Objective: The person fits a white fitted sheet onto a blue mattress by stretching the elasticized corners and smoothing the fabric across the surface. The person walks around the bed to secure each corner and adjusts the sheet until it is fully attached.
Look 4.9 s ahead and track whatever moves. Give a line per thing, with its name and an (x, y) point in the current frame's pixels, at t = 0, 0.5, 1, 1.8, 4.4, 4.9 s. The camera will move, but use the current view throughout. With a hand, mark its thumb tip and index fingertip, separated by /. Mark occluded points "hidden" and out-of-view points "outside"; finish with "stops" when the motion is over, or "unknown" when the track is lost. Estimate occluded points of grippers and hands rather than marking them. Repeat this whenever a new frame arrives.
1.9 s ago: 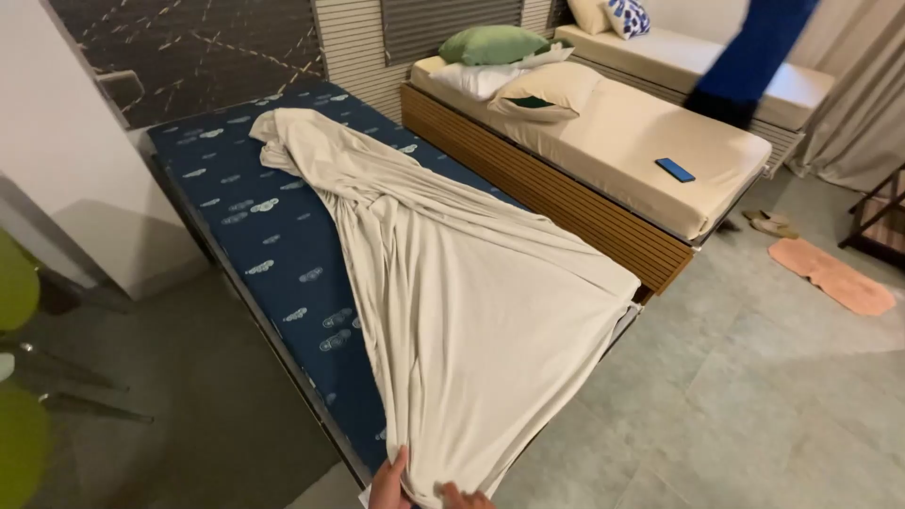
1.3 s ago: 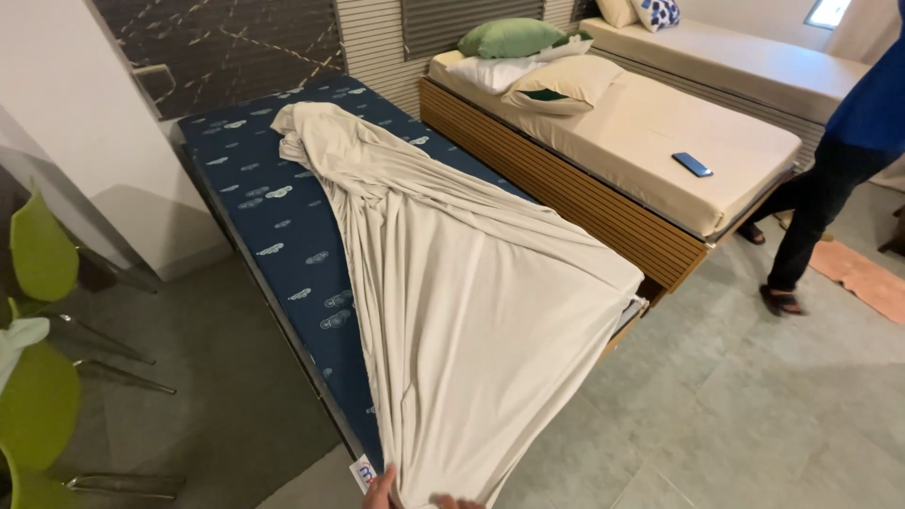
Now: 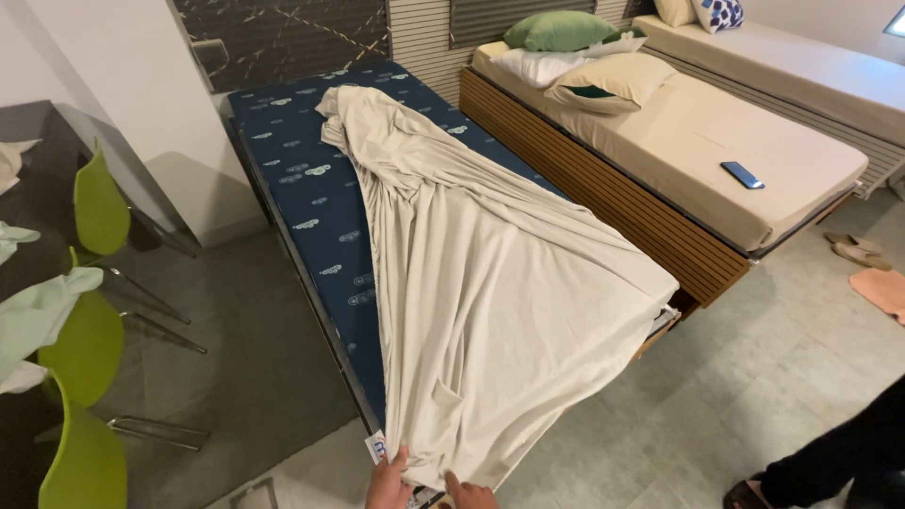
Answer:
white fitted sheet: (478, 269) (477, 266) (476, 266) (456, 267) (463, 262) (464, 266)
left hand: (403, 440)/(406, 446) (398, 439)/(411, 451) (404, 440)/(410, 447) (382, 449)/(392, 461) (403, 460)/(413, 468) (404, 460)/(407, 466)
right hand: (438, 501)/(446, 479) (420, 496)/(428, 484) (429, 500)/(433, 484) (402, 501)/(408, 483) unknown

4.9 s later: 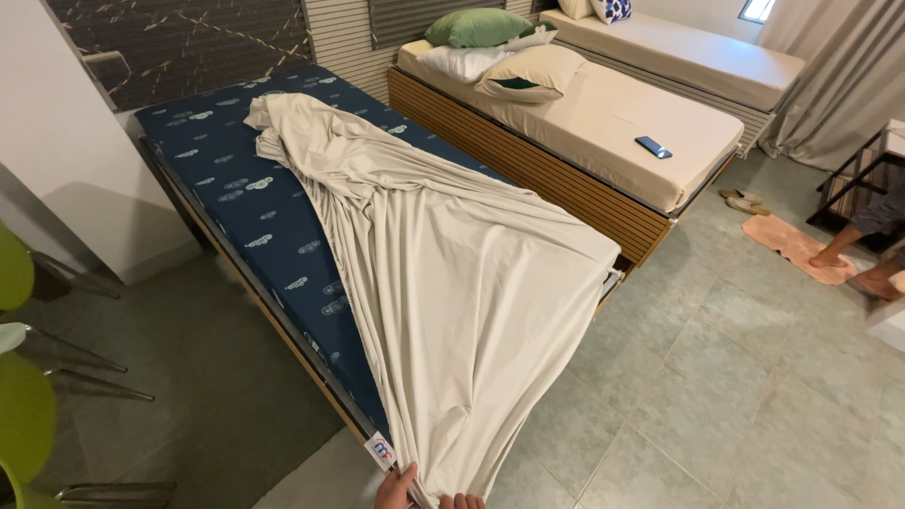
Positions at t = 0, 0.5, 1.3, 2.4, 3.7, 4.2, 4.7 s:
white fitted sheet: (438, 262) (438, 262) (437, 257) (444, 246) (446, 280) (446, 261) (442, 259)
left hand: (413, 459)/(415, 465) (414, 439)/(412, 443) (418, 428)/(394, 394) (422, 427)/(425, 422) (421, 433)/(419, 434) (420, 437)/(418, 441) (416, 444)/(421, 434)

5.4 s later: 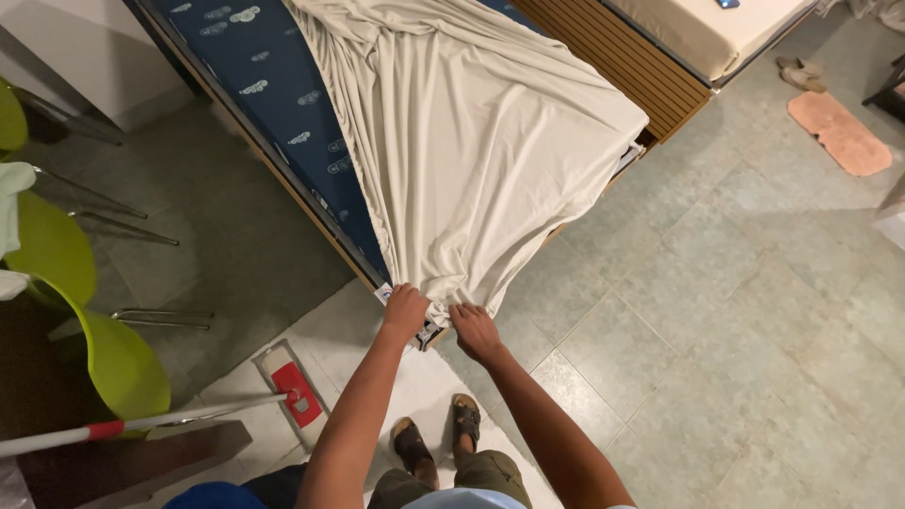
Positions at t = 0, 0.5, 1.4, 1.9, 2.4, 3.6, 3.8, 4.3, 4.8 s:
white fitted sheet: (455, 113) (453, 113) (452, 105) (438, 103) (430, 93) (444, 105) (445, 101) (435, 85) (428, 97)
left hand: (425, 303)/(418, 310) (420, 306)/(417, 312) (421, 301)/(418, 306) (402, 337)/(410, 329) (398, 309)/(402, 309) (411, 319)/(400, 299) (414, 319)/(392, 321) (389, 261)/(380, 265) (407, 257)/(414, 245)
right hand: (457, 319)/(450, 314) (450, 320)/(448, 317) (452, 314)/(445, 304) (429, 341)/(419, 331) (439, 346)/(433, 324) (424, 353)/(423, 336) (421, 342)/(424, 341) (426, 280)/(426, 276) (432, 270)/(427, 266)

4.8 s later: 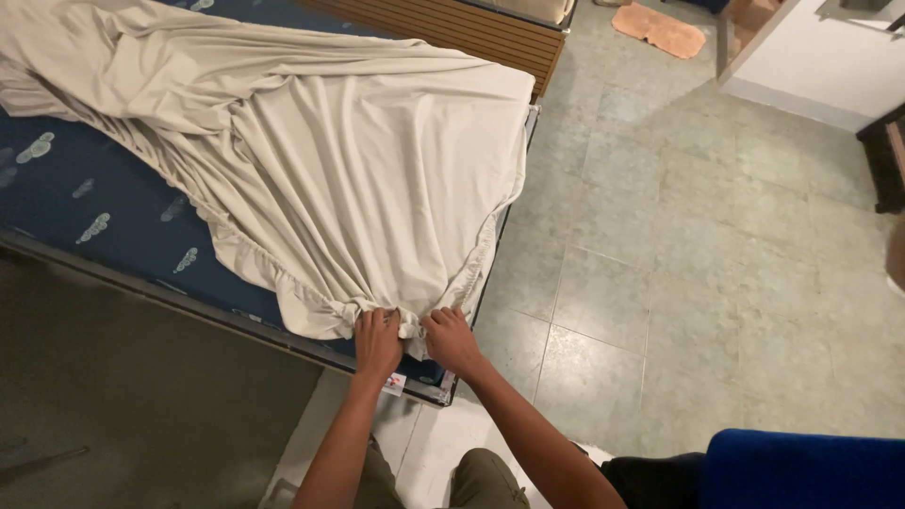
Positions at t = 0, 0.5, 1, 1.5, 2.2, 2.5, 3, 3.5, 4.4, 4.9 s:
white fitted sheet: (332, 148) (330, 151) (331, 147) (348, 169) (349, 168) (343, 164) (335, 150) (339, 149) (338, 139) (384, 123)
left hand: (396, 330)/(396, 312) (398, 329)/(398, 315) (397, 328)/(397, 315) (397, 326)/(400, 312) (395, 329)/(397, 319) (396, 335)/(395, 311) (426, 394)/(419, 394) (430, 388)/(425, 390) (390, 355)/(334, 329) (395, 251)/(403, 246)
right hand: (430, 329)/(423, 327) (424, 340)/(422, 329) (422, 338)/(422, 329) (424, 338)/(423, 330) (419, 341)/(422, 329) (428, 345)/(429, 326) (450, 396)/(448, 387) (461, 385)/(446, 368) (446, 383)/(447, 370) (470, 356)/(463, 337)

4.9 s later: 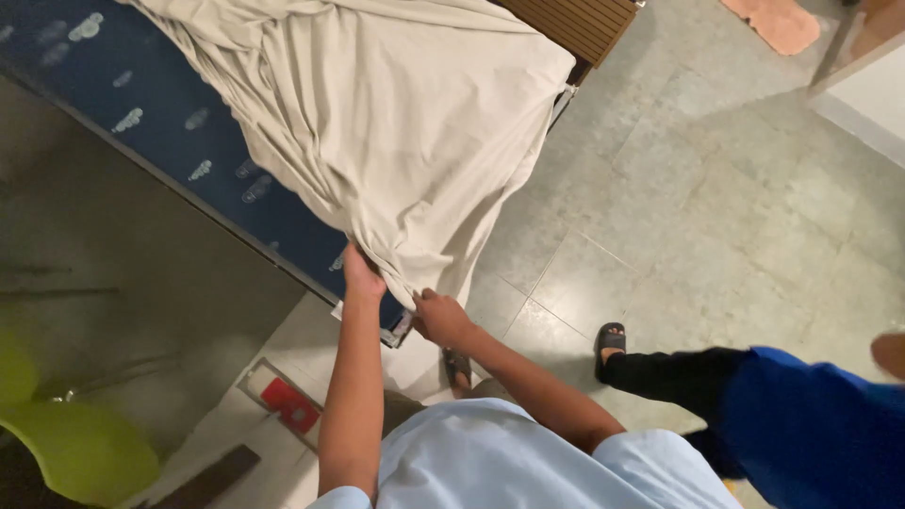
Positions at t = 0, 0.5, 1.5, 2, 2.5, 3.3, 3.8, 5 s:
white fitted sheet: (389, 92) (389, 115) (361, 133) (354, 131) (367, 121) (355, 106) (315, 72) (284, 37)
left hand: (369, 216)/(382, 210) (342, 234)/(359, 243) (368, 316)/(356, 311) (378, 305)/(382, 311) (372, 287)/(346, 261) (376, 274)/(380, 251) (268, 247)/(276, 231) (111, 81)/(125, 52)
right hand: (414, 320)/(416, 302) (399, 330)/(410, 318) (394, 350)/(389, 341) (410, 345)/(412, 337) (415, 297)/(412, 287) (383, 263)/(376, 251) (332, 237)/(340, 211) (153, 117)/(174, 104)

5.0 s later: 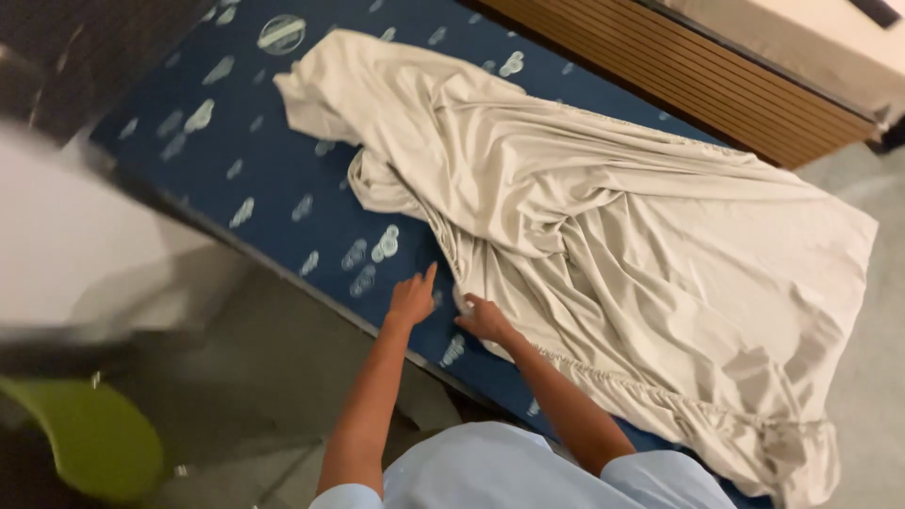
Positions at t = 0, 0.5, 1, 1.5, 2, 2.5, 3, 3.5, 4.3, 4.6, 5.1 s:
white fitted sheet: (594, 233) (536, 220) (547, 206) (496, 149) (481, 149) (476, 153) (481, 179) (474, 182) (510, 205) (507, 210) (537, 199)
left hand: (427, 296)/(435, 263) (368, 220)/(367, 223) (321, 197)/(324, 188) (272, 56)/(279, 39) (296, 54)/(305, 40) (296, 28)/(304, 18) (275, 134)/(281, 134) (320, 266)/(356, 242) (407, 281)/(433, 254) (389, 311)/(392, 309) (460, 295)/(465, 285)
right hand: (456, 320)/(462, 298) (371, 273)/(379, 274) (419, 254)/(423, 255) (373, 206)/(382, 212) (375, 219)/(379, 218) (418, 191)/(422, 164) (372, 250)/(373, 245) (360, 271)/(360, 260) (443, 293)/(444, 292) (430, 341)/(430, 338) (549, 333)/(552, 321)

